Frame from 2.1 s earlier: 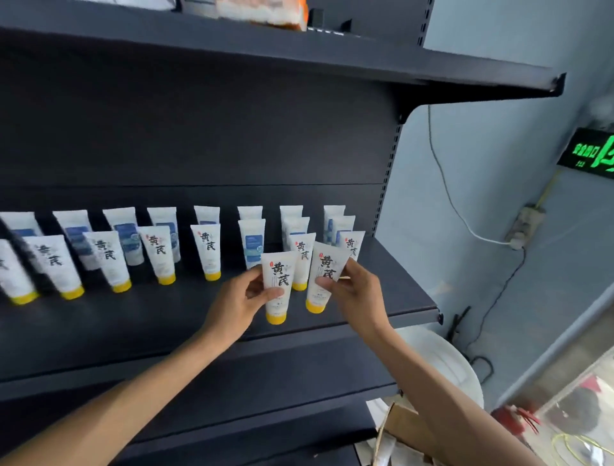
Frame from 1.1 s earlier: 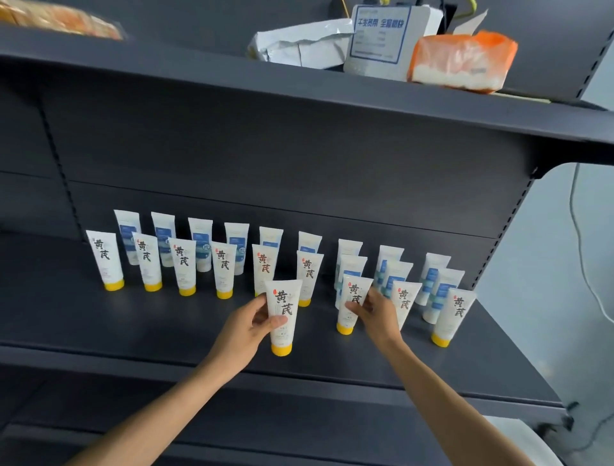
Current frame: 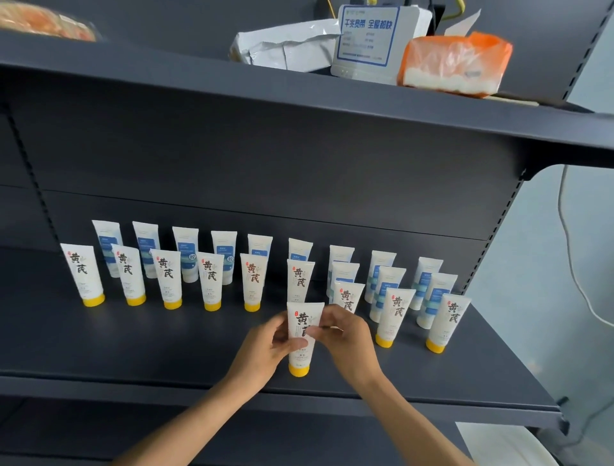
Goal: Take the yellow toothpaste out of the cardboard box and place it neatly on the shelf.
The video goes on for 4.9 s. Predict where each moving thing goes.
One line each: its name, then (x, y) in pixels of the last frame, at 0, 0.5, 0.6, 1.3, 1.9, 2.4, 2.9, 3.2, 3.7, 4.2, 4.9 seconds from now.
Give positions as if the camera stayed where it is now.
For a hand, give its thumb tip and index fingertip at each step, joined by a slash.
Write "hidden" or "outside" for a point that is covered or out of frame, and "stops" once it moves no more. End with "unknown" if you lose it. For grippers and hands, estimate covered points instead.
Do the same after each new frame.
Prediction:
white tube with yellow cap: (302, 338) (298, 309) stops
left hand: (305, 342)/(304, 318) (297, 323)/(299, 304) (297, 323)/(298, 305) (284, 335)/(279, 320) (400, 419)/(405, 382) outside outside outside outside outside outside
right hand: (310, 329)/(309, 318) (305, 300)/(305, 292) (304, 302)/(304, 295) (314, 324)/(321, 302) (431, 426)/(435, 386) outside outside outside outside outside outside

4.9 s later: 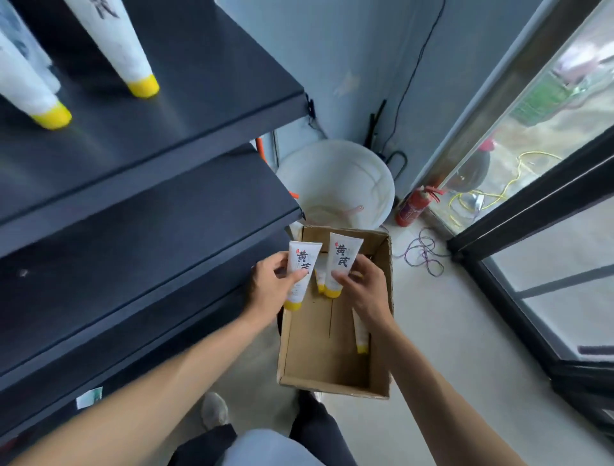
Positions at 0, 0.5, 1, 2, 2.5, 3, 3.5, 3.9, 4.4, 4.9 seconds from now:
white tube with yellow cap: (340, 264) (277, 182) outside outside outside outside stops
white tube with yellow cap: (299, 274) (200, 211) outside outside outside outside outside outside outside outside
left hand: (303, 273)/(301, 259) (211, 205)/(205, 178) outside outside outside outside outside outside outside outside
right hand: (333, 272)/(338, 256) (271, 200)/(270, 172) outside outside outside outside outside outside outside outside

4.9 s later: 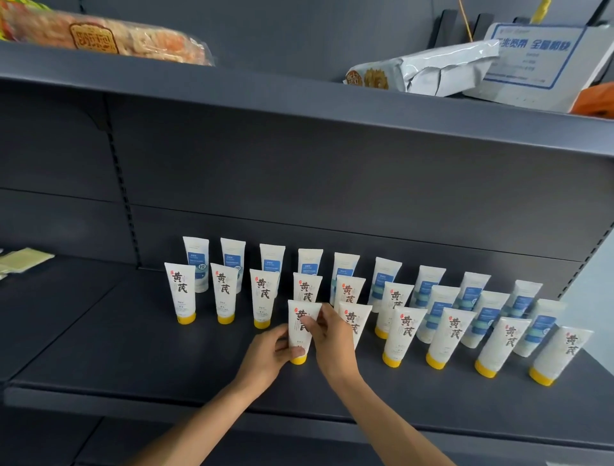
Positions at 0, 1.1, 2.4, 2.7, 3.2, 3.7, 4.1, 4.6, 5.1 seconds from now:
left hand: (303, 351)/(303, 328) (352, 379)/(352, 342) outside outside outside outside outside outside outside
right hand: (307, 318)/(308, 320) (384, 380)/(384, 346) outside outside outside outside outside outside outside

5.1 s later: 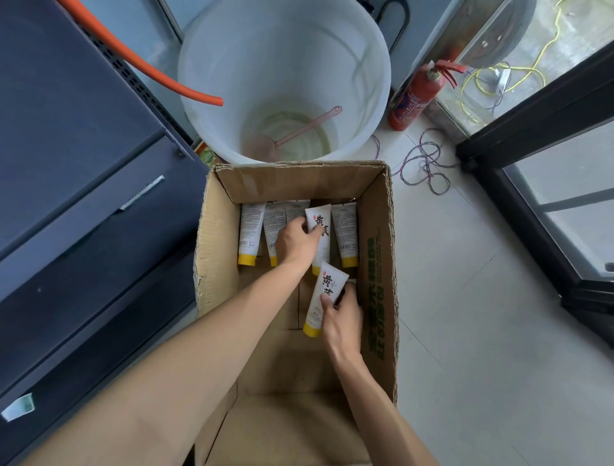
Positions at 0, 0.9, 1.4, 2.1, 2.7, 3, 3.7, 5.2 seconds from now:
white tube with yellow cap: (324, 299) (274, 367) hidden hidden hidden hidden hidden hidden
white tube with yellow cap: (319, 237) (117, 308) hidden hidden hidden hidden hidden hidden
left hand: (318, 225)/(315, 232) outside unknown
right hand: (324, 292)/(332, 284) (262, 436)/(258, 416) unknown

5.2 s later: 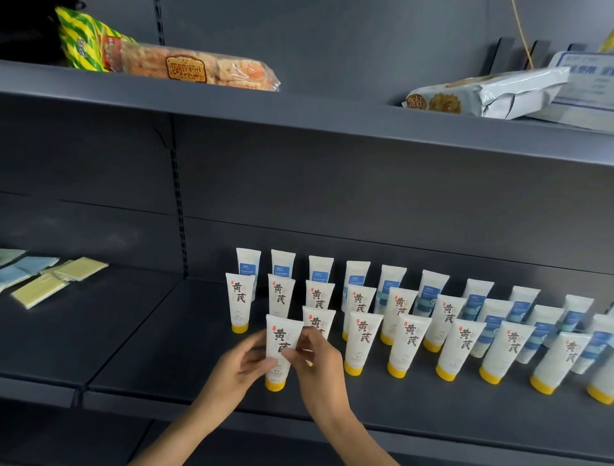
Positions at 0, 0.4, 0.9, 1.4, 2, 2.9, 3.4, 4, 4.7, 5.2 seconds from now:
white tube with yellow cap: (280, 352) (278, 342) (271, 333) stops
left hand: (277, 362)/(276, 332) (275, 364)/(279, 340) (267, 354)/(272, 330) (271, 356)/(268, 328) (287, 376)/(283, 339) (463, 423)/(465, 384) outside outside outside outside
right hand: (288, 349)/(285, 337) (285, 338)/(282, 329) (278, 330)/(275, 323) (278, 351)/(276, 333) (336, 374)/(335, 342) (536, 442)/(540, 400) outside outside outside outside

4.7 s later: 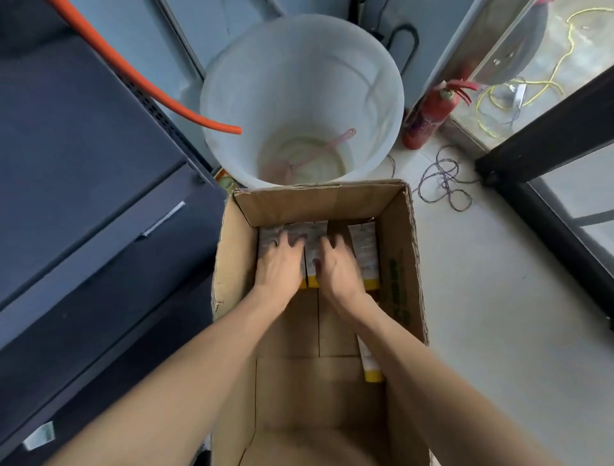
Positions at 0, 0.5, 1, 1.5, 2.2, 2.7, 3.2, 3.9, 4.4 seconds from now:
white tube with yellow cap: (296, 236) (304, 242) (305, 263) (263, 297) hidden hidden hidden hidden hidden
white tube with yellow cap: (315, 252) (326, 245) (334, 267) (306, 308) hidden hidden hidden hidden hidden
left hand: (295, 263)/(300, 235) (299, 270)/(307, 231) (303, 271)/(298, 254) (248, 316)/(234, 295) unknown
right hand: (320, 260)/(320, 240) (333, 275)/(331, 258) (336, 282)/(338, 264) (293, 324)/(297, 294) unknown

